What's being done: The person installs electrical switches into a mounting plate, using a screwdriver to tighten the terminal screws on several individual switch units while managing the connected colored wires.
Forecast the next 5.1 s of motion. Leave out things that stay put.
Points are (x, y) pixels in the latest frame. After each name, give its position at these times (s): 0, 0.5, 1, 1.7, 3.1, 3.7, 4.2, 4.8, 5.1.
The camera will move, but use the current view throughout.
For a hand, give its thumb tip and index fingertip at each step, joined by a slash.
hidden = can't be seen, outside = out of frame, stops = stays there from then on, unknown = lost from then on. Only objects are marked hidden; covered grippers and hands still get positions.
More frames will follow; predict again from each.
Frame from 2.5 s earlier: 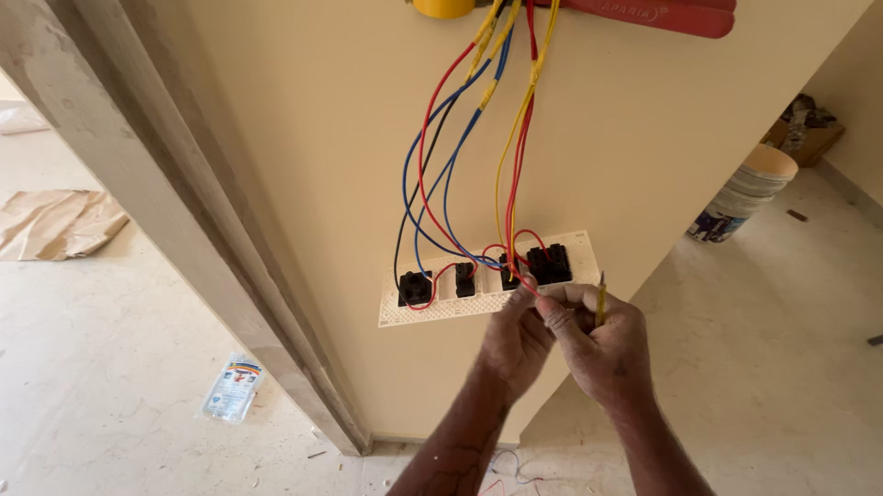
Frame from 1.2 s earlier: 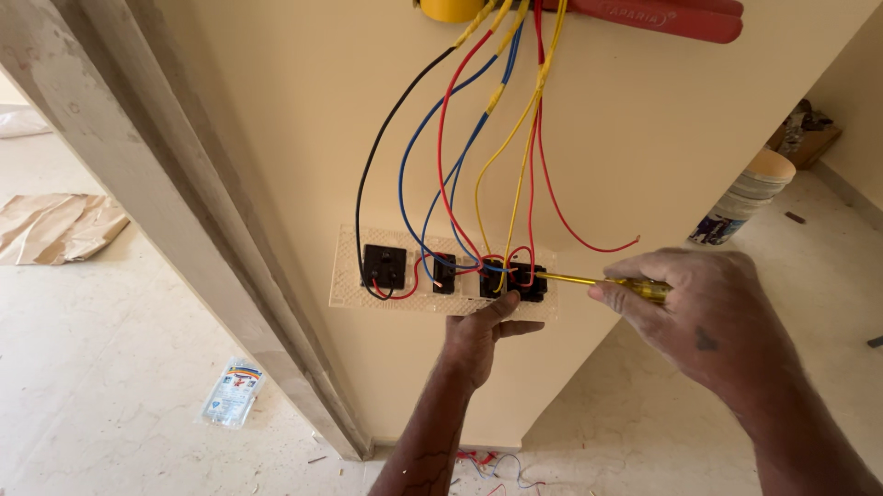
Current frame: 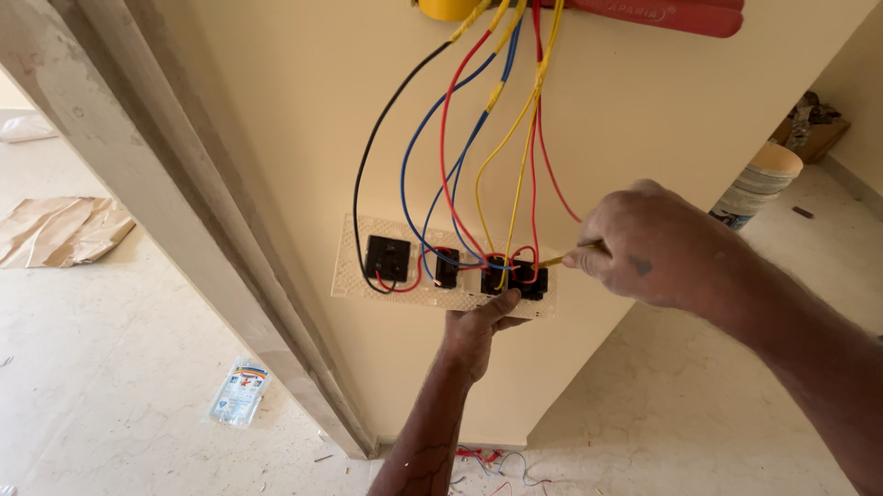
yellow screwdriver: (568, 258) (580, 259) (592, 259) (601, 259) (617, 205) (594, 235) (579, 233) (565, 222) (568, 228)
red wire: (552, 179) (552, 179) (552, 179) (552, 179) (552, 179) (563, 184) (553, 194) (551, 209) (541, 192)
left hand: (515, 293)/(509, 269) (514, 295)/(512, 274) (512, 295)/(507, 272) (513, 296)/(504, 270) (512, 295)/(503, 270) (518, 312)/(511, 286) (520, 310)/(517, 280) (523, 308)/(515, 276) (520, 306)/(502, 252)
right hand: (591, 268)/(612, 270) (540, 283)/(547, 258) (550, 273)/(568, 236) (572, 275)/(579, 242) (603, 250)/(617, 222) (578, 248)/(578, 240) (551, 252)/(547, 246) (539, 252)/(535, 248) (537, 251)/(536, 258)

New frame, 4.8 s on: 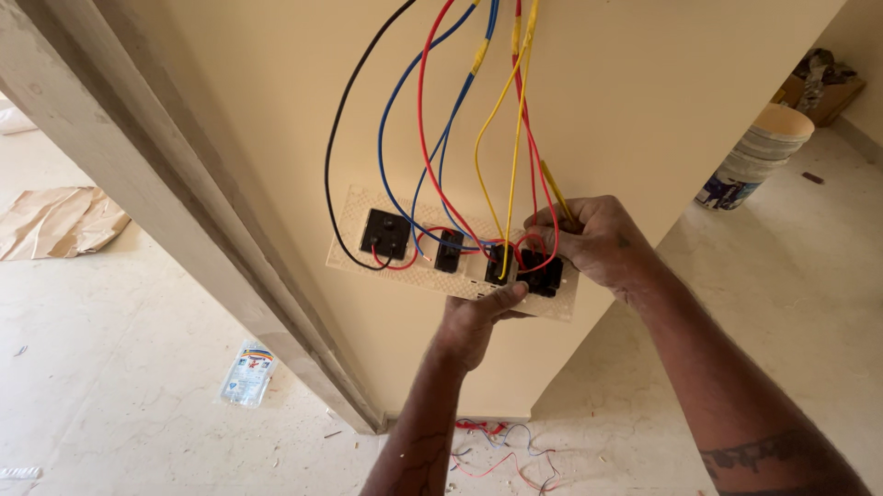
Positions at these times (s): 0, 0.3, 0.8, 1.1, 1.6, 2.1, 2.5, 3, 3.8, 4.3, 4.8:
white switch plate with black switches: (453, 254) (434, 263) (417, 259) (421, 260) (432, 257) (433, 262) (433, 263) (432, 262) (434, 248) stops
yellow screwdriver: (560, 200) (564, 206) (536, 212) (543, 215) (551, 218) (655, 274) (633, 262) (623, 257) (604, 250) (593, 244) (582, 238)
red wire: (545, 186) (535, 168) (526, 164) (530, 167) stops
left hand: (517, 290)/(510, 258) (514, 288)/(495, 233) (500, 286)/(489, 246) (504, 283)/(500, 234) (516, 279)/(512, 241) (515, 275)/(499, 224) (514, 277)/(501, 235) (514, 276)/(497, 230) (513, 272)/(503, 224) (508, 267)/(504, 239) (508, 267)/(503, 237)
right hand: (533, 232)/(530, 228) (531, 231)/(531, 239) (515, 236)/(516, 252) (520, 236)/(516, 248) (539, 242)/(529, 239) (656, 297)/(676, 281) (607, 273)/(634, 261) (597, 267)/(626, 249) (575, 267)/(598, 241) (570, 261)/(598, 238) (567, 255)/(610, 246)

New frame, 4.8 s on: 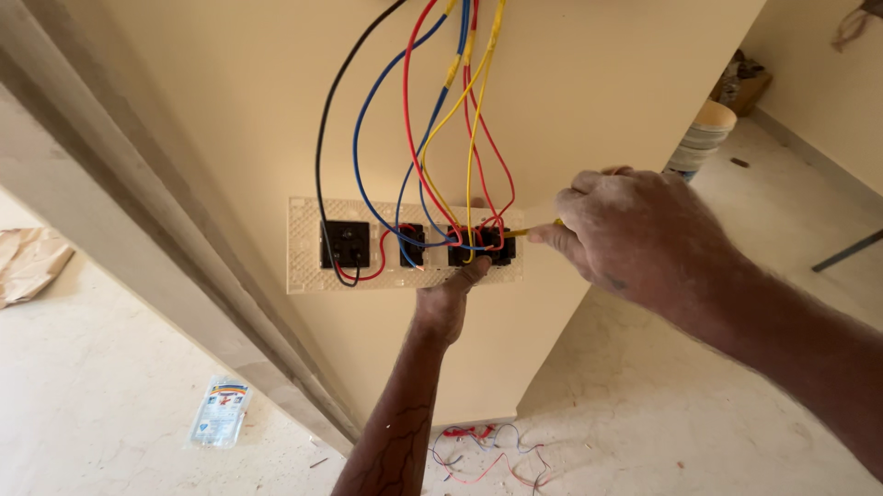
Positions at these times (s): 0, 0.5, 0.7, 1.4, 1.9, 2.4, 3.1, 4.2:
yellow screwdriver: (555, 227) (551, 231) (554, 234) (565, 247) (557, 243) (558, 243) (543, 242) (538, 248)
right hand: (542, 244)/(581, 232) (544, 253)/(563, 219) (537, 256)/(567, 236) (545, 261)/(572, 248) (545, 257)/(565, 238) (543, 254)/(565, 240) (543, 242)/(581, 263) (544, 249)/(578, 274)

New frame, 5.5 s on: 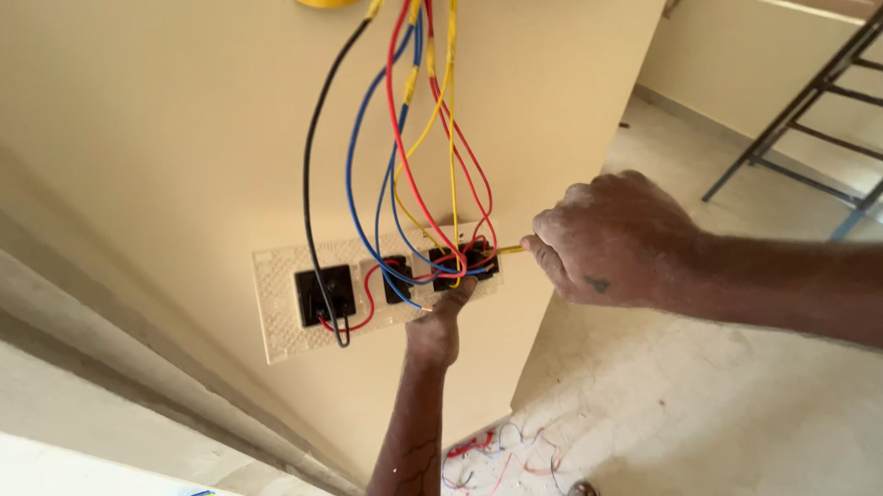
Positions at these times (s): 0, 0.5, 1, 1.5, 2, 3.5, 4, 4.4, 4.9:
white switch plate with black switches: (384, 284) (386, 283) (384, 283) (384, 287) (389, 284) (390, 287) (403, 288) (421, 282) (426, 280)
yellow screwdriver: (521, 248) (569, 259) (563, 265) (520, 269) (530, 259) (538, 250) (544, 255) (562, 236) (532, 251)
left hand: (468, 287)/(464, 275) (469, 280)/(450, 251) (469, 276)/(450, 253) (470, 280)/(444, 248) (469, 280)/(438, 247) (472, 282)/(446, 256) (480, 283)/(460, 257) (501, 278)/(495, 265) (501, 283)/(488, 267)
right hand: (536, 248)/(567, 254) (552, 275)/(569, 261) (547, 276)/(559, 265) (526, 268)/(559, 267) (523, 270)/(534, 255) (539, 255)/(546, 252) (553, 258)/(565, 257) (561, 251)/(574, 240) (537, 241)/(555, 232)

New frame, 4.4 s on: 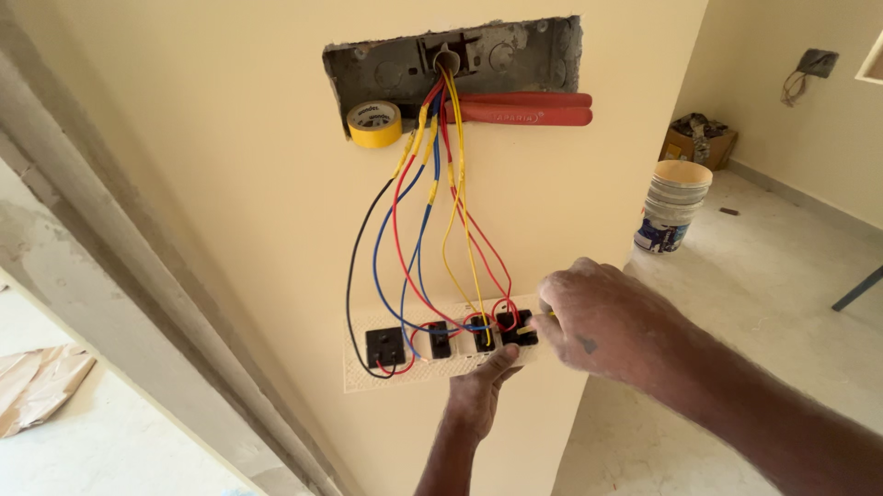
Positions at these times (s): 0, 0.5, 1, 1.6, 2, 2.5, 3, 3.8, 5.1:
white switch plate with black switches: (441, 340) (444, 339) (447, 341) (450, 348) (470, 344) stops
yellow screwdriver: (544, 316) (526, 325) (564, 307) (519, 306) (545, 344) (540, 395) (557, 397) (535, 403) (534, 422)
red wire: (484, 265) (484, 265) (484, 265) (480, 270) (482, 267) (480, 277) (474, 275) (474, 280) (476, 283)
left hand: (514, 347)/(513, 334) (510, 351)/(505, 336) (512, 355)/(501, 334) (511, 359)/(509, 347) (519, 390)/(525, 393) (519, 363)/(509, 363) (510, 372)/(493, 366) stops
right hand: (540, 328)/(556, 320) (530, 317)/(549, 311) (571, 320)/(587, 302) (506, 325)/(506, 320) (525, 361)/(520, 352) (531, 380)/(532, 374) (535, 385)/(534, 378) (520, 395)/(529, 368) (518, 412)/(533, 379)

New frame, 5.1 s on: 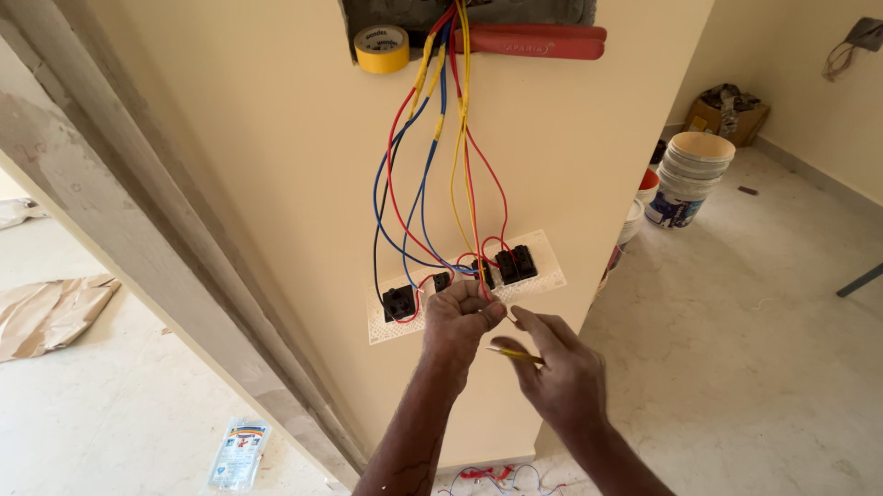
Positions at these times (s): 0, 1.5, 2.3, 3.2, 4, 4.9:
white switch plate with black switches: (466, 284) (466, 284) (466, 284) (466, 284) (457, 285) (428, 281)
yellow screwdriver: (519, 355) (577, 322) (581, 309) (551, 329) (602, 296) (551, 255)
red wire: (475, 220) (475, 212) (478, 213) (474, 214) (484, 203) (484, 203)
left hand: (503, 306)/(491, 303) (510, 305)/(487, 307) (509, 306)/(486, 305) (505, 307)/(485, 305) (496, 285)/(490, 272) (486, 292)/(478, 272)
right hand: (504, 345)/(522, 316) (535, 310)/(521, 312) (521, 319)/(520, 315) (519, 314)/(522, 312) (586, 312)/(586, 273) (529, 255)/(546, 253)

